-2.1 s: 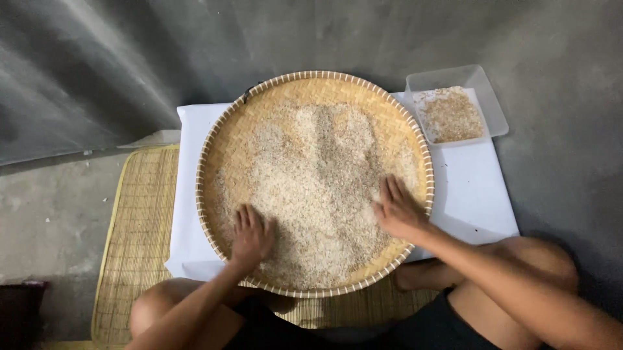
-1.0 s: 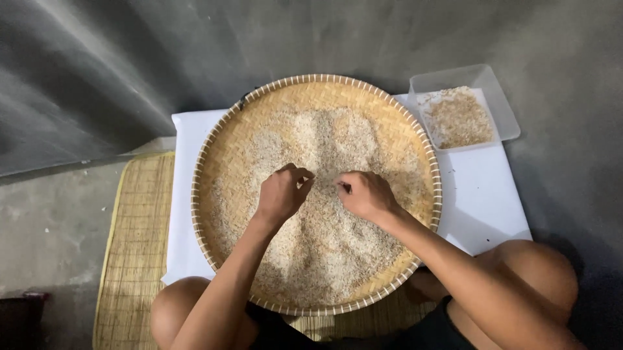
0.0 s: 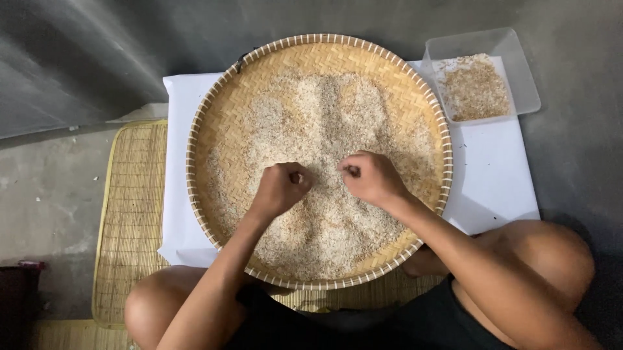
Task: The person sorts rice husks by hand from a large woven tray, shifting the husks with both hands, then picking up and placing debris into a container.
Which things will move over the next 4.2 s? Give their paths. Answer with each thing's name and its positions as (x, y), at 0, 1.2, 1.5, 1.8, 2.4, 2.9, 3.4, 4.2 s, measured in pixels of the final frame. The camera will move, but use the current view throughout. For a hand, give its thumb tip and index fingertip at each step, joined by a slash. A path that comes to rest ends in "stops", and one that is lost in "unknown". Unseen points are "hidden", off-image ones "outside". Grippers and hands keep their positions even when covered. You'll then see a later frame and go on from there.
left hand: (310, 182)/(309, 182) (316, 182)/(314, 181) (322, 192)/(321, 191) (311, 172)/(315, 170) (320, 163)/(323, 163) (313, 163)/(319, 159) (311, 165)/(319, 161) (318, 163)/(325, 166)
right hand: (344, 176)/(340, 173) (368, 160)/(364, 156) (351, 167)/(345, 166) (341, 190)/(338, 187) (359, 182)/(358, 176) (363, 174)/(357, 173) (360, 166)/(355, 165) (343, 191)/(342, 190)

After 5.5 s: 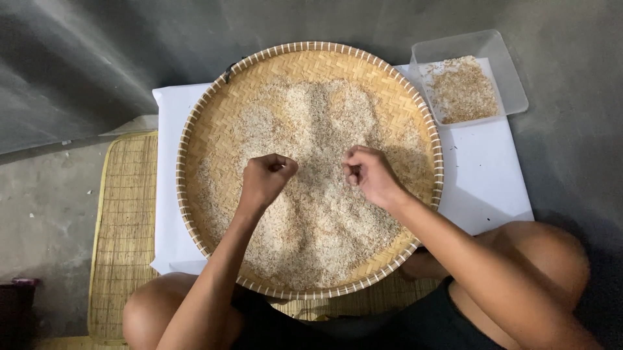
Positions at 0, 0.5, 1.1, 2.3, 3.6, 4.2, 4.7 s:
left hand: (296, 170)/(295, 170) (299, 169)/(303, 169) (314, 190)/(314, 187) (288, 165)/(296, 162) (287, 158)/(296, 153) (290, 167)/(300, 158) (294, 210)/(287, 205)
right hand: (348, 158)/(347, 157) (322, 180)/(322, 176) (330, 169)/(326, 170) (360, 162)/(352, 159) (359, 180)/(357, 182) (342, 189)/(337, 186) (357, 168)/(346, 157)

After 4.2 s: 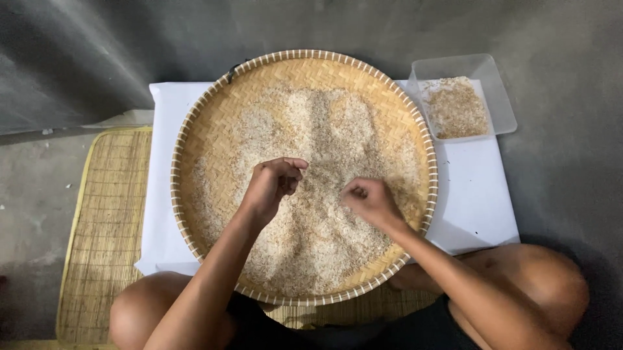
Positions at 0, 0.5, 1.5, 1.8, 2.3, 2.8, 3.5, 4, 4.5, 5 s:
left hand: (297, 174)/(307, 165) (293, 216)/(286, 211) (301, 179)/(299, 178) (272, 161)/(278, 165) (283, 188)/(276, 183) (278, 158)/(279, 158) (310, 170)/(307, 164) (290, 161)/(294, 163) (282, 184)/(281, 179) (272, 171)/(276, 169)
right hand: (343, 198)/(339, 196) (361, 179)/(350, 167) (337, 173)/(326, 168) (320, 174)/(317, 170) (342, 162)/(336, 158) (346, 163)/(339, 157) (346, 164)/(340, 160) (325, 187)/(325, 183) (366, 168)/(364, 166) (365, 171)/(364, 169)

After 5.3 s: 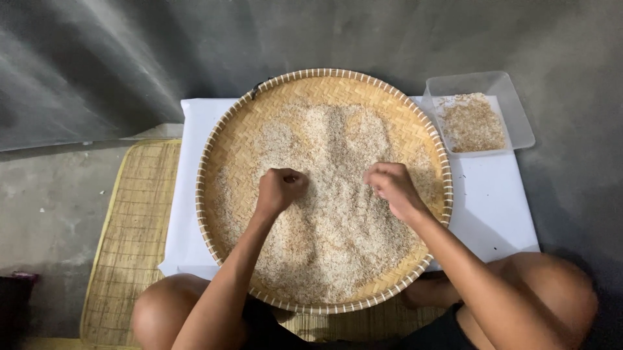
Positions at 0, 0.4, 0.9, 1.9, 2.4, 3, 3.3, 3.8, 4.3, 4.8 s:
left hand: (303, 185)/(304, 181) (291, 167)/(296, 167) (338, 204)/(338, 201) (310, 201)/(317, 203) (315, 232)/(316, 228) (322, 193)/(326, 191) (327, 185)/(332, 181) (324, 186)/(329, 183) (319, 189)/(326, 184) (318, 192)/(325, 186)
right hand: (367, 180)/(364, 179) (349, 198)/(346, 196) (356, 198)/(347, 194) (369, 184)/(361, 177) (367, 187)/(360, 183) (369, 216)/(368, 211) (406, 193)/(399, 187) (394, 194)/(395, 199) (385, 209)/(384, 209) (400, 171)/(394, 168)

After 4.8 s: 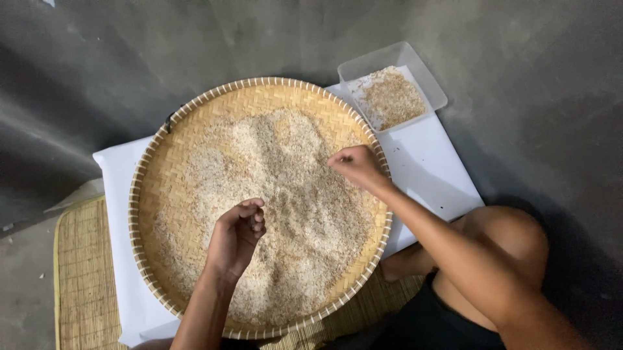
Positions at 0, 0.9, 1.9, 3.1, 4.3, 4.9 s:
pile of rice grains with husks: (274, 213) (274, 213) (274, 213) (280, 202) (268, 195) (273, 187)
left hand: (253, 210)/(261, 201) (244, 212)/(253, 203) (246, 206)/(254, 198) (224, 225)/(212, 213) (209, 172)/(191, 164) (238, 130)/(230, 125)
right hand: (335, 163)/(330, 161) (324, 170)/(324, 171) (323, 155)/(320, 161) (327, 189)/(333, 170) (295, 134)/(296, 123) (260, 124)/(261, 116)

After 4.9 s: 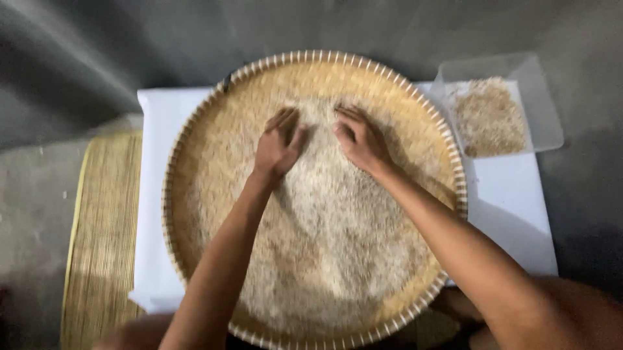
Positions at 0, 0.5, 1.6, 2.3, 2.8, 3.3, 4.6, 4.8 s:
pile of rice grains with husks: (326, 199) (321, 221) (325, 218) (322, 213) (317, 215) (327, 225) stops
left hand: (307, 125)/(297, 114) (290, 191)/(293, 181) (296, 244)/(302, 244) (321, 307)/(314, 300) (315, 256)/(319, 249) (251, 224)/(246, 213) (275, 171)/(270, 155) (297, 154)/(297, 144)
right hand: (334, 126)/(335, 115) (365, 201)/(364, 192) (353, 228)/(354, 229) (360, 284)/(369, 301) (336, 250)/(337, 248) (396, 218)/(398, 195) (374, 167)/(379, 145) (354, 156)/(352, 141)

